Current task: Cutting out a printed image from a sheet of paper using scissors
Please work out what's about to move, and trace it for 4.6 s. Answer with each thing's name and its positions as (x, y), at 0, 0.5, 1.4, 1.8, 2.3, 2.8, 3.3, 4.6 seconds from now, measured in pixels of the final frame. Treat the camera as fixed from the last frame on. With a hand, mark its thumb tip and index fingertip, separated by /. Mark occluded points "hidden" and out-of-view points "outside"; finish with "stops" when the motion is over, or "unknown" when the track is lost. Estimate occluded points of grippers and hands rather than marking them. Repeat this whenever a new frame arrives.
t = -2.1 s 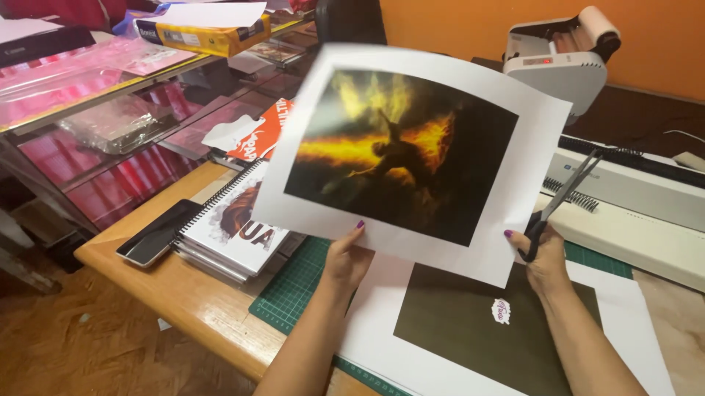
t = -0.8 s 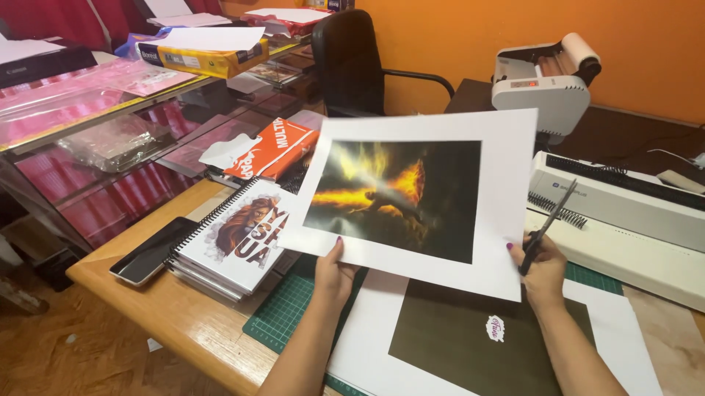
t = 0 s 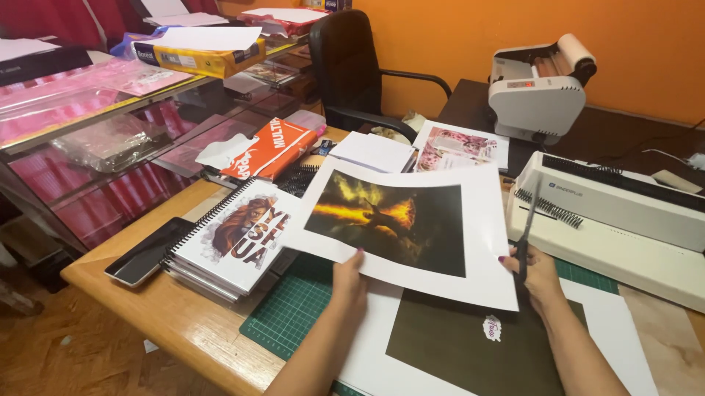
printed sheet with fiery figure: (390, 225) (385, 225) (432, 227) (421, 216) (383, 170) (375, 168) (387, 174) (386, 173)
black-handled scissors: (524, 242) (503, 219) (600, 225) (582, 224) (556, 258) (548, 281) (542, 265) (543, 261)
left hand: (368, 247)/(357, 246) (364, 254)/(353, 255) (351, 228)/(347, 226) (331, 234)/(333, 210) (311, 225)/(304, 206) (311, 227)/(302, 208) (316, 231)/(306, 207) (316, 231)/(308, 211)
right hand: (497, 258)/(509, 252) (491, 236)/(499, 229) (557, 231)/(567, 230) (544, 237)/(552, 237) (550, 287)/(538, 278) (541, 302)/(548, 308) (531, 280)/(536, 292) (527, 282)/(546, 295)

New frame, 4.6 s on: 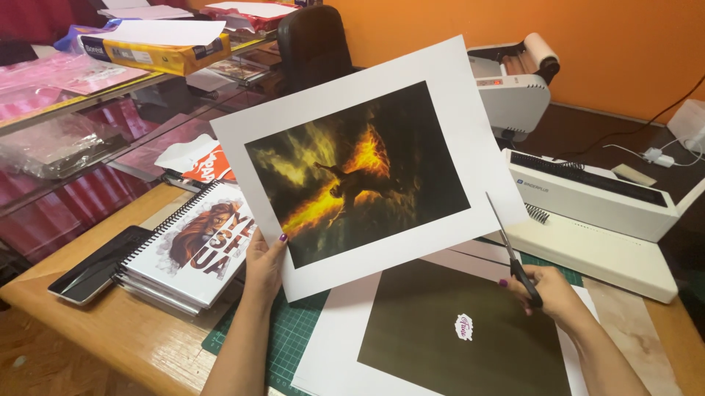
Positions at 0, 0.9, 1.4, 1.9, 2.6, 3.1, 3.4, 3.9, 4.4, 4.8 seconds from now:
printed sheet with fiery figure: (357, 174) (369, 184) (377, 194) (372, 189) (376, 195) (381, 203) (383, 201) (387, 200) (385, 202) (389, 220)
black-handled scissors: (513, 259) (507, 252) (508, 250) (507, 246) (511, 248) (507, 235) (507, 231) (497, 189) (499, 189) (524, 254)
left hand: (286, 237)/(277, 216) (291, 241)/(284, 217) (294, 243)/(291, 222) (291, 243)/(287, 221) (292, 244)/(289, 222) (297, 247)/(295, 224) (297, 247)/(294, 223) (301, 253)/(298, 228) (302, 255)/(296, 226) (305, 251)/(300, 246)
right hand: (499, 280)/(517, 292) (494, 275)/(514, 290) (494, 273)/(503, 287) (495, 270)/(511, 283) (510, 280)/(506, 285) (505, 259)/(492, 258) (501, 262)/(487, 252) (509, 261)/(498, 260) (516, 266)/(496, 259) (511, 275)/(500, 258)

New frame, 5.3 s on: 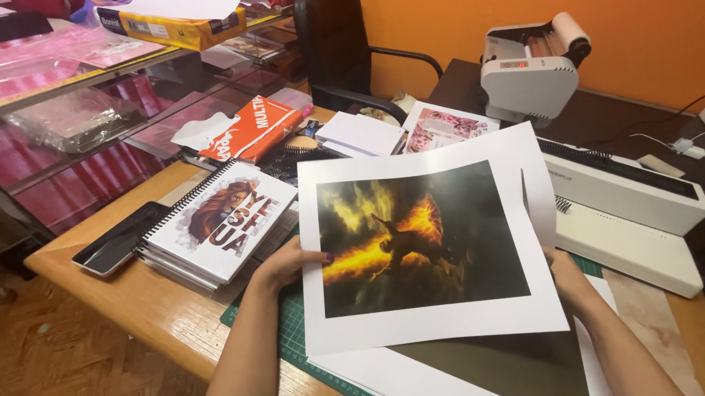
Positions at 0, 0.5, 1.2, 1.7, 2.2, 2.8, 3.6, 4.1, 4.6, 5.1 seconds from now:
printed sheet with fiery figure: (416, 239) (417, 248) (422, 250) (421, 245) (420, 246) (425, 257) (423, 261) (423, 262) (420, 273) (406, 280)
black-handled scissors: (525, 196) (521, 204) (521, 212) (524, 210) (522, 202) (521, 198) (517, 192) (517, 194) (531, 237) (535, 215)
left hand: (331, 252)/(325, 247) (328, 245)/(328, 225) (328, 241)/(331, 219) (323, 244)/(328, 222) (322, 247)/(327, 225) (329, 251)/(332, 230) (325, 253)/(329, 233) (321, 256)/(329, 233) (324, 256)/(330, 229) (324, 235)/(330, 232)
right hand: (530, 269)/(514, 263) (527, 274)/(512, 267) (540, 281)/(524, 280) (542, 284)/(534, 284) (541, 283)/(524, 277) (519, 268)/(520, 268) (521, 263)/(512, 257) (520, 264)/(509, 256) (517, 264)/(509, 261) (519, 233)/(525, 221)

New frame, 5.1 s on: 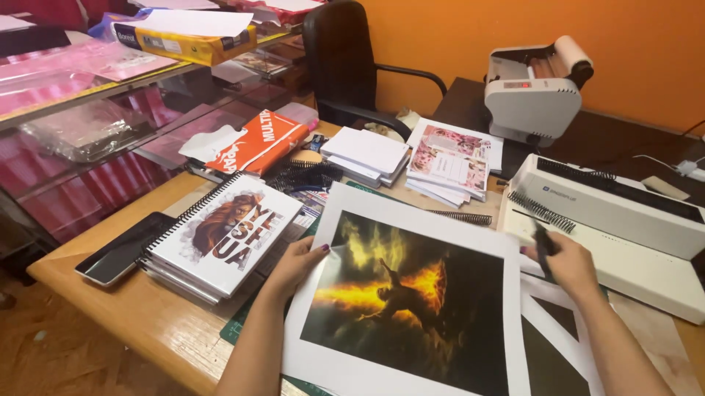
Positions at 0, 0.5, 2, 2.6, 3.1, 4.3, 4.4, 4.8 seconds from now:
printed sheet with fiery figure: (410, 297) (415, 318) (378, 187) (365, 168) (365, 168) (379, 177) (378, 178) (391, 191)
black-handled scissors: (540, 234) (439, 222) (530, 280) (502, 267) (501, 266) (500, 259) (500, 259) (507, 257)
left hand: (329, 250)/(334, 247) (346, 257)/(351, 254) (324, 234)/(309, 209) (319, 230)/(299, 204) (320, 230)/(299, 204) (333, 232)/(304, 204) (333, 232)/(304, 204) (339, 242)/(319, 213)
right hand: (525, 252)/(530, 240) (432, 248)/(438, 238) (525, 299)/(522, 305) (495, 289)/(512, 300) (495, 288)/(509, 299) (490, 286)/(504, 298) (489, 286)/(503, 298) (486, 282)/(497, 296)

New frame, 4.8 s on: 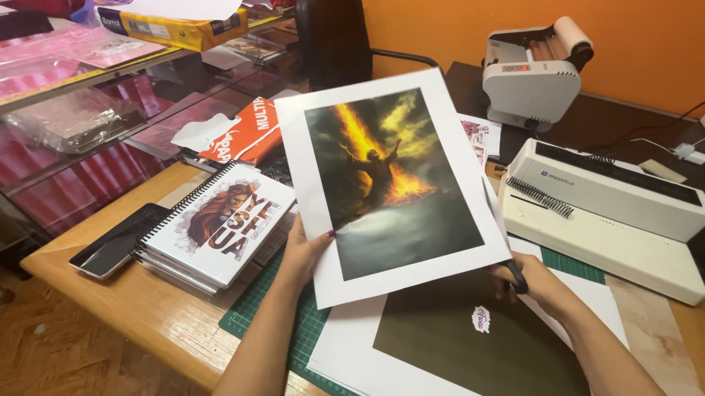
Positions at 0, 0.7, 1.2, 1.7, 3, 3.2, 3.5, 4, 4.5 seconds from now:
printed sheet with fiery figure: (388, 179) (388, 170) (391, 174) (397, 224) (410, 231) (408, 229) (408, 228) (413, 238) (417, 245)
black-handled scissors: (506, 244) (506, 246) (506, 248) (529, 266) (506, 222) (505, 222) (504, 221) (502, 223) (497, 221)
left hand: (336, 232)/(315, 202) (340, 232)/(316, 201) (338, 234)/(315, 200) (330, 233)/(328, 220) (335, 242)/(336, 226) (336, 242)/(337, 225) (335, 243)/(337, 227) (340, 245)/(336, 234) (345, 251)/(341, 236)
right hand: (485, 269)/(496, 283) (488, 271)/(499, 283) (496, 279)/(505, 287) (528, 292)/(522, 299) (544, 295)/(538, 299) (547, 294)/(543, 301) (545, 291)/(539, 294) (540, 294)/(529, 298) (515, 286)/(515, 277)

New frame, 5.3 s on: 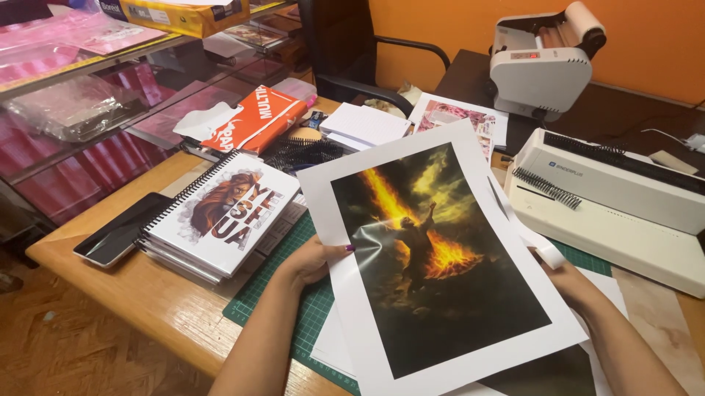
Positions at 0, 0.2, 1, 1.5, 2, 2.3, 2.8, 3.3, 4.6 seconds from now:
printed sheet with fiery figure: (432, 249) (430, 250) (433, 256) (432, 256) (435, 257) (434, 258) (435, 266) (440, 275) (434, 280)
black-handled scissors: (502, 206) (502, 206) (500, 202) (502, 204) (495, 191) (494, 191) (494, 194) (500, 201) (518, 252)
left hand: (351, 252)/(355, 234) (351, 253)/(355, 235) (358, 252)/(354, 235) (354, 252)/(352, 234) (355, 253)/(353, 236) (357, 255)/(355, 237) (359, 258)/(359, 237) (361, 263)/(362, 243) (362, 265)/(364, 243)
right hand: (527, 257)/(522, 256) (526, 252)/(522, 259) (523, 255)/(512, 248) (520, 258)/(508, 244) (518, 256)/(508, 249) (508, 256)/(504, 255) (501, 254)/(500, 255) (507, 255)/(508, 256) (516, 251)/(520, 252)

